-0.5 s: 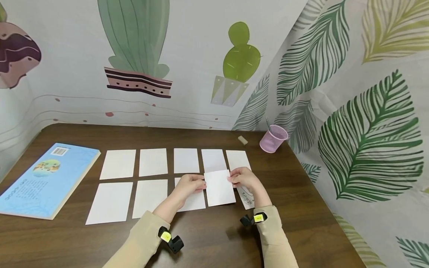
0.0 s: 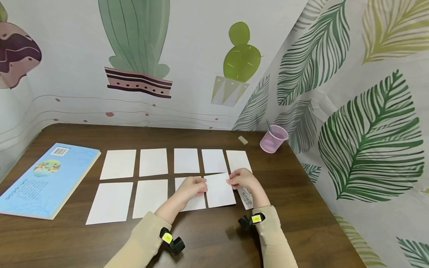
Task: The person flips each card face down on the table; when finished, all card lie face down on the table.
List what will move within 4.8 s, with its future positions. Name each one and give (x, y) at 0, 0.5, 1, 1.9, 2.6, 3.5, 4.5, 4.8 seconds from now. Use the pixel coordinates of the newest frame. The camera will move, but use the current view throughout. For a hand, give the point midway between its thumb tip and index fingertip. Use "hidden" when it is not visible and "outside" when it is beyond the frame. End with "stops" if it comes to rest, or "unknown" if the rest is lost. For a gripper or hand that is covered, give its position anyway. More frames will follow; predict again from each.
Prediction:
white card with red print on one side: (246, 196) (246, 196) (246, 196) (251, 192) (251, 191) (251, 190) (247, 178) (247, 175)
left hand: (207, 186) (207, 185) (223, 186) (247, 196) (249, 202) (248, 201) (251, 175) (255, 174)
right hand: (229, 181) (231, 181) (246, 176) (253, 182) (254, 183) (253, 185) (250, 171) (248, 169)

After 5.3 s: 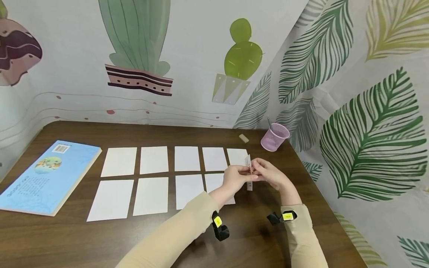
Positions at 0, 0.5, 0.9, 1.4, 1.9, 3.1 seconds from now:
white card with red print on one side: (249, 173) (251, 175) (251, 179) (250, 185) stops
left hand: (256, 173) (249, 175) (246, 181) (241, 183) (236, 181) (238, 185)
right hand: (251, 165) (255, 170) (257, 173) (257, 179) (257, 181) (256, 183)

